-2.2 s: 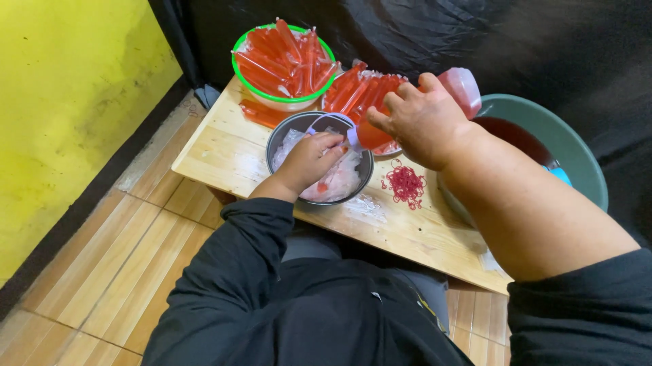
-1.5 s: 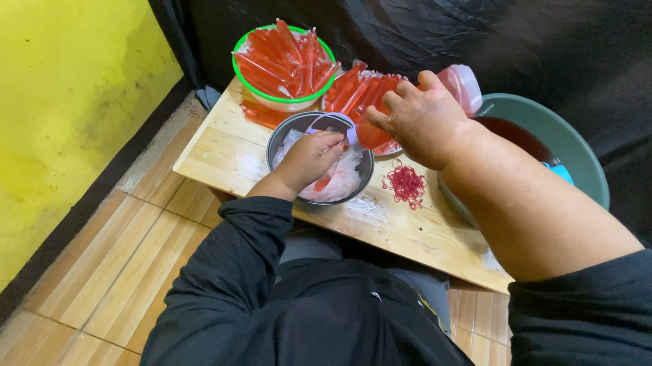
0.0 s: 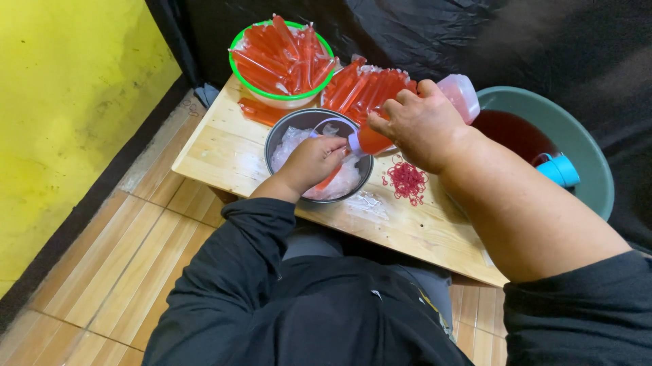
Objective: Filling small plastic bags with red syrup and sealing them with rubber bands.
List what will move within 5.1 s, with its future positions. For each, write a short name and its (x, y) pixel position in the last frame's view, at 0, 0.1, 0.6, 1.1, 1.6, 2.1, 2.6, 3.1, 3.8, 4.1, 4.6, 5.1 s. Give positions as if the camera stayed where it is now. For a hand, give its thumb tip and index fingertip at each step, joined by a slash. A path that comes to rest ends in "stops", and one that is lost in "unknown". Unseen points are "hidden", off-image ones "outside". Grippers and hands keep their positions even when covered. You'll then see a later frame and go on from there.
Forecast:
squeeze bottle with purple cap: (413, 119) (413, 120) (412, 133) (408, 184) (467, 233) (475, 237) (484, 234) stops
narrow plastic syrup bag: (329, 176) (329, 176) (330, 176) (329, 166) (338, 163) (345, 171) (381, 174) (421, 201) (391, 224) (374, 231) (383, 233) (373, 225)
left hand: (347, 151)/(354, 142) (349, 151)/(355, 143) (349, 151)/(356, 144) (336, 143)/(345, 138) (342, 137)/(346, 135) (342, 142)/(346, 138) (385, 154)/(394, 150) (430, 196)/(435, 195) (393, 223)/(401, 207) (379, 232)/(384, 228) (388, 231)/(378, 229) (368, 225)/(356, 222)
right hand: (407, 132)/(375, 118) (406, 133)/(376, 119) (404, 150)/(382, 124) (396, 194)/(414, 157) (453, 235)/(496, 227) (474, 250)/(511, 241) (439, 222)/(444, 205) (420, 198)/(421, 197) (398, 221)/(395, 222) (376, 229)/(376, 223) (421, 204)/(422, 199) (400, 186)/(408, 182)

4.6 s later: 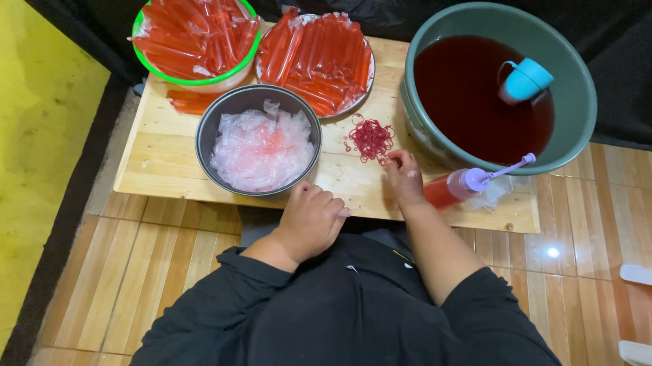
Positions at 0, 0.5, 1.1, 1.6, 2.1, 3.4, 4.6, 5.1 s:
narrow plastic syrup bag: (343, 212) (329, 207) (331, 222) (327, 228) (336, 240) (331, 257) (369, 194) (436, 205)
small red rubber band: hidden hidden hidden (384, 138) (378, 152) (359, 228) (387, 199) (382, 202)
left hand: (346, 210)/(338, 209) (323, 209)/(310, 209) (325, 222)/(321, 219) (321, 229)/(317, 225) (337, 237)/(329, 233) (348, 248)/(333, 265) (361, 191)/(375, 185) (372, 205)/(389, 197)
right hand: (389, 164)/(390, 158) (368, 147)/(376, 140) (376, 143)/(381, 142) (383, 139)/(384, 141) (380, 152)/(378, 151) (361, 225)/(361, 232) (381, 207)/(392, 208) (343, 247)/(349, 232)

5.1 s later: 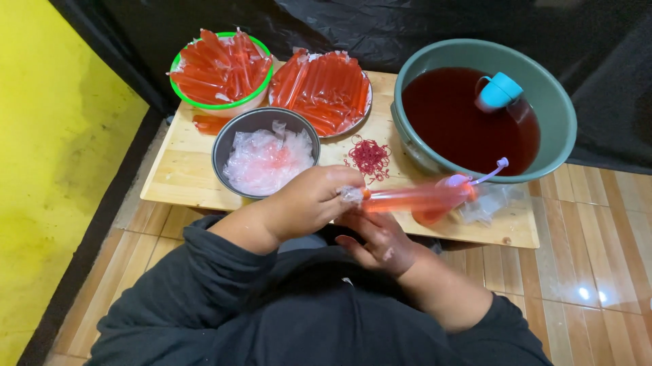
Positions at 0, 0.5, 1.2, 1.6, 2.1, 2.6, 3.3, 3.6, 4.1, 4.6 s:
narrow plastic syrup bag: (413, 197) (353, 193) (369, 175) (329, 253) (341, 226) (341, 229) (329, 251) (318, 250) (327, 241) (346, 225)
left hand: (355, 196)/(371, 191) (348, 192)/(360, 188) (347, 217)/(357, 211) (348, 215)/(347, 212) (336, 211)/(343, 205) (341, 217)/(343, 213) (345, 229)/(347, 225) (343, 235)/(355, 233) (348, 219)/(352, 220) (348, 217)/(349, 220)
right hand: (331, 236)/(336, 223) (360, 208)/(365, 208) (359, 221)/(360, 192) (342, 223)/(342, 220) (358, 209)/(356, 209) (350, 215)/(351, 214) (347, 229)/(345, 226) (345, 228)/(344, 227) (361, 220)/(362, 229) (349, 223)/(340, 212)

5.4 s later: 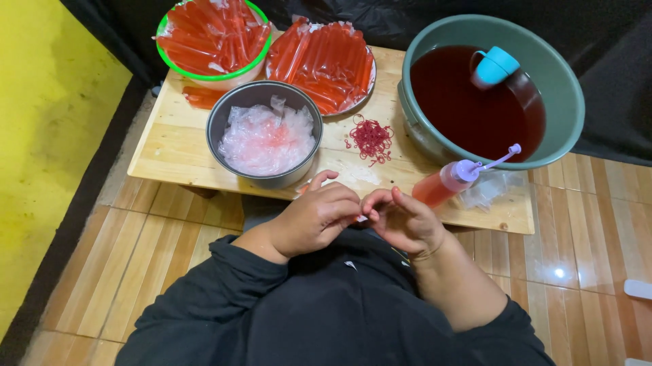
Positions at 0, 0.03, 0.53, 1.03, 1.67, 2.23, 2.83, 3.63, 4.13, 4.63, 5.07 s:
narrow plastic syrup bag: (331, 203) (331, 202) (341, 199) (327, 199) (321, 114) (227, 83) (206, 119) (196, 121) stops
left hand: (357, 218)/(362, 216) (356, 216)/(360, 214) (345, 194)/(348, 194) (317, 171)/(323, 169) (210, 144)/(200, 133) (226, 153)/(222, 143) (227, 153)/(220, 141) (184, 145)/(179, 130) (294, 151)/(290, 152) (300, 148)/(301, 148) (282, 117)/(280, 116)
right hand: (397, 189)/(368, 206) (397, 191)/(365, 204) (348, 224)/(347, 198) (334, 225)/(327, 202) (341, 136)/(334, 128) (247, 99)/(240, 77) (224, 106)/(225, 101) (368, 212)/(360, 208) (365, 226)/(357, 219) (365, 226)/(358, 221) (352, 185)/(347, 175)

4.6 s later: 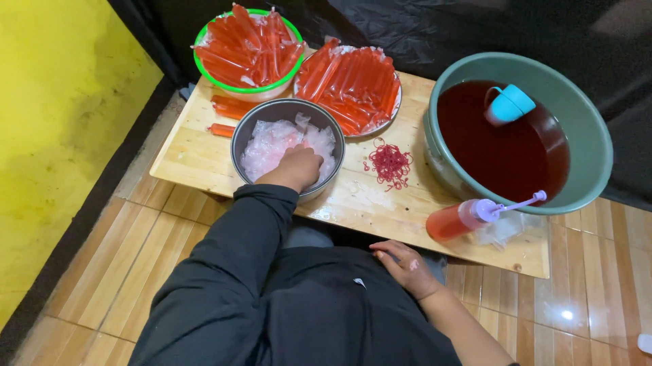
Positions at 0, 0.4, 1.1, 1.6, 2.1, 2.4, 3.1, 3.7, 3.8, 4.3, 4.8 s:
narrow clear plastic bag: hidden (304, 154) (315, 152) (317, 154) (313, 159) (346, 143) (317, 197) (356, 213) (363, 208) (382, 229) (376, 241)
left hand: (318, 167)/(319, 165) (306, 138)/(304, 135) (305, 163)/(312, 155) (309, 167)/(309, 164) (318, 163)/(322, 169) (305, 167)/(305, 170) (314, 180)/(318, 182) (351, 215)/(357, 215) (350, 211)/(354, 209) (370, 235)/(373, 233) (370, 246)/(367, 242)
right hand: (377, 253)/(370, 247) (370, 212)/(365, 201) (322, 136)/(323, 138) (317, 152)/(317, 142) (308, 151)/(323, 159) (385, 110)/(380, 126) (301, 245)/(310, 242) (376, 208)/(377, 207) (376, 213)/(379, 214) (383, 233)/(388, 222) (384, 248)/(392, 244)

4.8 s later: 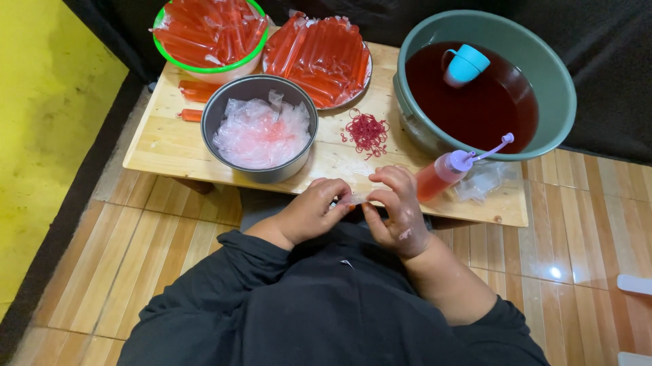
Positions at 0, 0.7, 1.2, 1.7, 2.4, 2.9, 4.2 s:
squeeze bottle with purple cap: (440, 174) (440, 174) (440, 174) (438, 179) (413, 167) (418, 144) outside
narrow clear plastic bag: (354, 199) (350, 198) (358, 193) (360, 181) (346, 161) (341, 168) (270, 115)
left hand: (351, 207)/(348, 203) (346, 206)/(344, 204) (348, 199)/(347, 195) (354, 190)/(353, 188) (331, 170)/(328, 167) (336, 178)/(344, 159) (281, 78)/(298, 72)
right hand: (362, 202)/(369, 196) (354, 205)/(352, 191) (417, 203)/(437, 189) (419, 183)/(455, 170) (406, 187)/(416, 144) (425, 152)/(403, 126) outside

